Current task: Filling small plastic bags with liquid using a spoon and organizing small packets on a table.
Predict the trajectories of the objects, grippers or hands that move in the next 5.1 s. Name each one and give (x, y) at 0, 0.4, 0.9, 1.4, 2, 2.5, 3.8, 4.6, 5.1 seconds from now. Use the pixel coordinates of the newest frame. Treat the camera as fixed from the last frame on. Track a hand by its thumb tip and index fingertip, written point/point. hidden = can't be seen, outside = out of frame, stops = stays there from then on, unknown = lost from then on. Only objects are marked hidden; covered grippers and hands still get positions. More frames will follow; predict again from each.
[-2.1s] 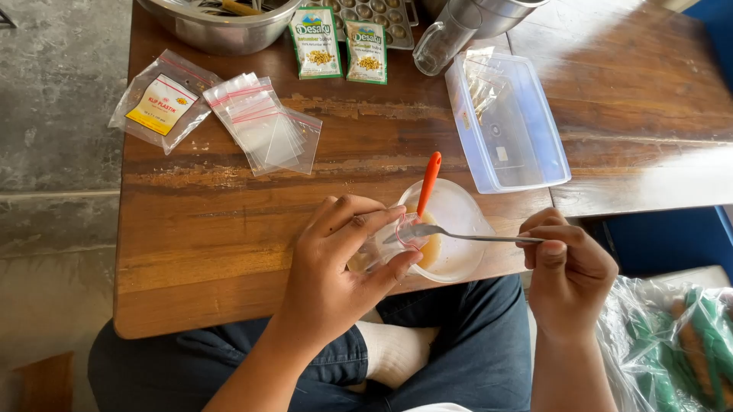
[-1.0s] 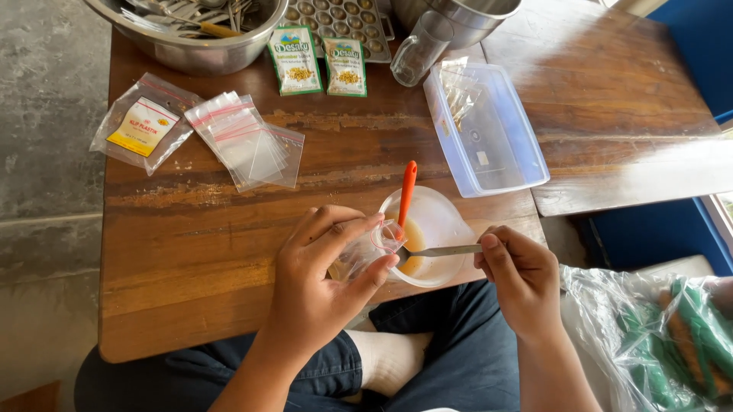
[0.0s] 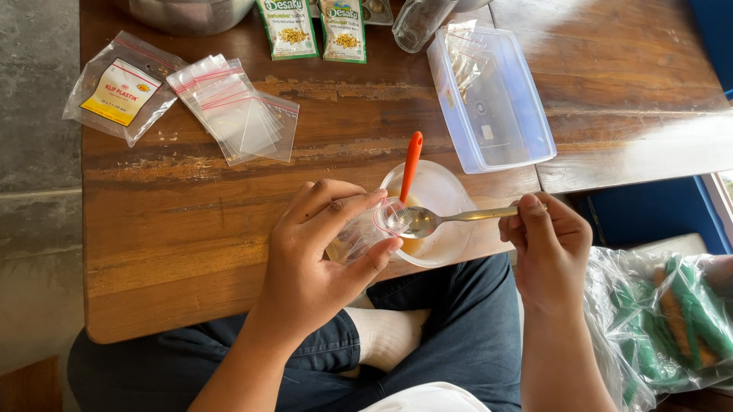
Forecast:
metal spoon: (467, 216) (499, 202) (464, 213) (452, 218) (467, 223) (449, 226) (455, 230) (456, 222) (472, 213)
right hand: (530, 197)/(516, 225) (581, 187)/(560, 213) (552, 191)/(524, 218) (537, 212)/(510, 220) (559, 236)/(532, 231) (534, 238)/(515, 231) (511, 213)/(510, 242) (511, 197)/(497, 223) (540, 192)/(522, 220)

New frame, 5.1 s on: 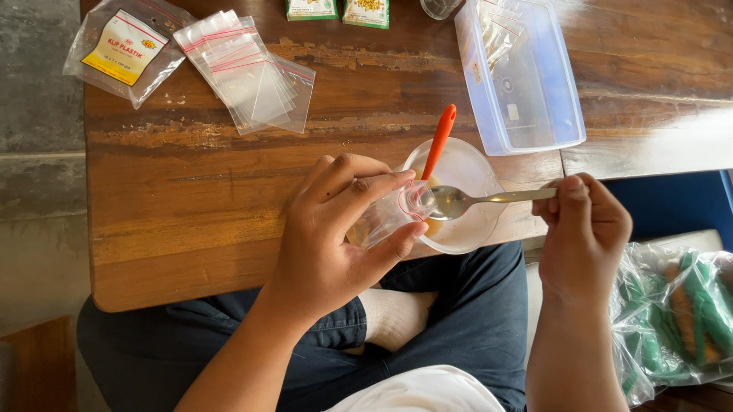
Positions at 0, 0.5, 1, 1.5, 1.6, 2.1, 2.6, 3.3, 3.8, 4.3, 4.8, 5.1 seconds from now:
metal spoon: (495, 198) (516, 189) (489, 195) (476, 201) (475, 201) (474, 222) (477, 225) (527, 184) (480, 218) (472, 219) (470, 216) (475, 208)
right hand: (572, 179)/(550, 209) (607, 172)/(576, 203) (589, 176)/(553, 204) (579, 191)/(539, 209) (578, 197)/(537, 207) (576, 246)/(536, 230) (564, 254)/(528, 232) (622, 202)/(581, 218) (553, 206)/(525, 245) (530, 211)/(515, 257) (535, 203)/(519, 254) (545, 195)/(533, 241)

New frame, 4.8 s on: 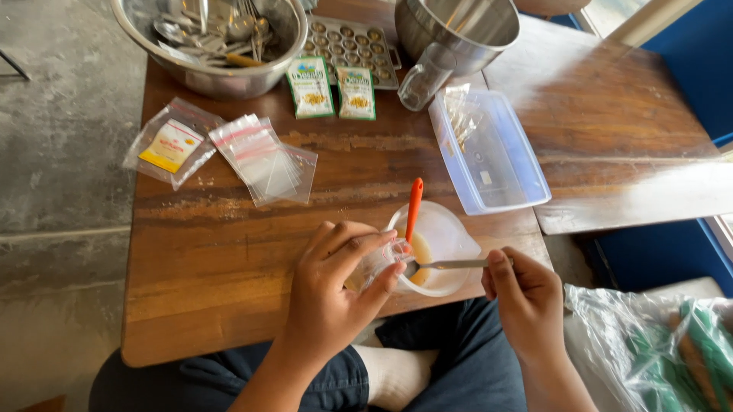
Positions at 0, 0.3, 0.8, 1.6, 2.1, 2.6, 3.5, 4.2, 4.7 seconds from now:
metal spoon: (447, 264) (452, 258) (479, 248) (460, 246) (455, 252) (451, 254) (443, 234) (424, 257) (420, 256)
right hand: (496, 250)/(492, 295) (507, 244)/(504, 284) (545, 238)/(536, 272) (534, 233)/(515, 261) (531, 255)/(511, 264) (529, 266)/(507, 266) (483, 247)/(484, 246) (434, 255)/(448, 267) (434, 251)/(437, 262)

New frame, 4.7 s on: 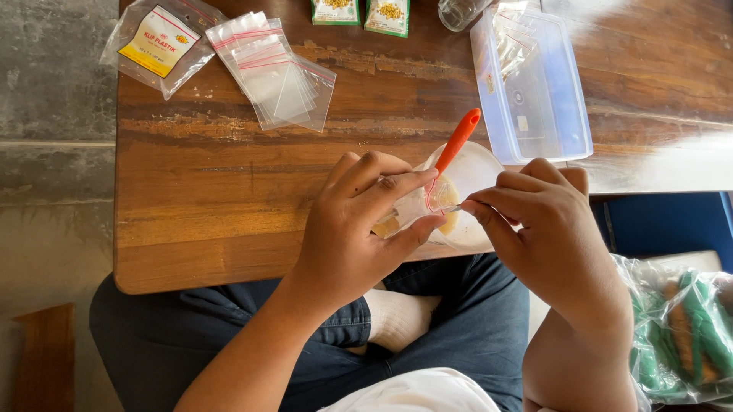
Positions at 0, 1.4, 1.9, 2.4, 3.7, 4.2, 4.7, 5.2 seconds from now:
metal spoon: (452, 208) (450, 214) (449, 212) (450, 209) (452, 216) (453, 210) (453, 207) (525, 208)
right hand: (470, 204)/(470, 216) (462, 220)/(461, 228) (461, 221)/(462, 229) (463, 215)/(462, 221) (467, 218)/(461, 227) (464, 213)/(467, 225) (472, 206)/(463, 217) (579, 194)/(577, 219)

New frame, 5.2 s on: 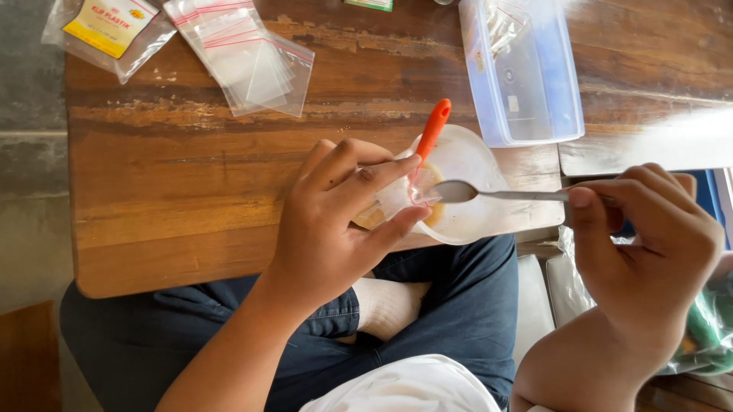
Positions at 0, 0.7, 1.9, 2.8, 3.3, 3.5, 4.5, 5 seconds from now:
metal spoon: (515, 196) (494, 203) (494, 197) (499, 187) (486, 192) (479, 193) (574, 166) (476, 201)
right hand: (573, 180)/(569, 207) (571, 191)/(549, 228) (569, 187)/(550, 208) (601, 166)/(576, 187) (582, 198)/(556, 195) (577, 207)/(549, 199) (694, 187)/(650, 197) (542, 188)/(532, 208)

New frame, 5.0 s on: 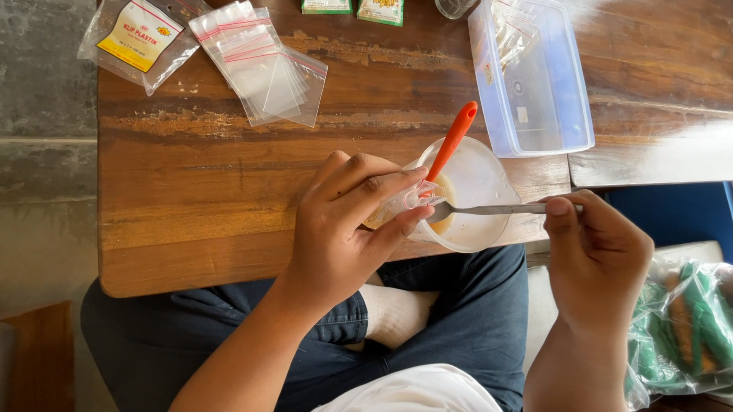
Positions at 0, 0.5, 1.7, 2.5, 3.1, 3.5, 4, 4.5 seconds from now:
metal spoon: (487, 209) (479, 219) (537, 182) (499, 201) (494, 206) (523, 236) (517, 220) (522, 200)
small clear zip bag with yellowish liquid: (399, 205) (402, 204) (400, 205) (398, 206) (408, 203) (428, 225) (400, 215) (403, 212)
left hand: (428, 205)/(425, 173) (427, 203)/(422, 178) (438, 215)/(425, 168) (436, 209)/(428, 165) (426, 208)/(421, 169) (446, 235)/(441, 202) (433, 223)/(429, 169) (431, 214)/(433, 170)
right hand: (553, 198)/(543, 218) (538, 203)/(533, 238) (640, 162)/(599, 188) (598, 214)/(569, 215) (596, 217)/(563, 218) (651, 276)/(610, 255) (633, 249)/(593, 245) (614, 188)/(578, 216)

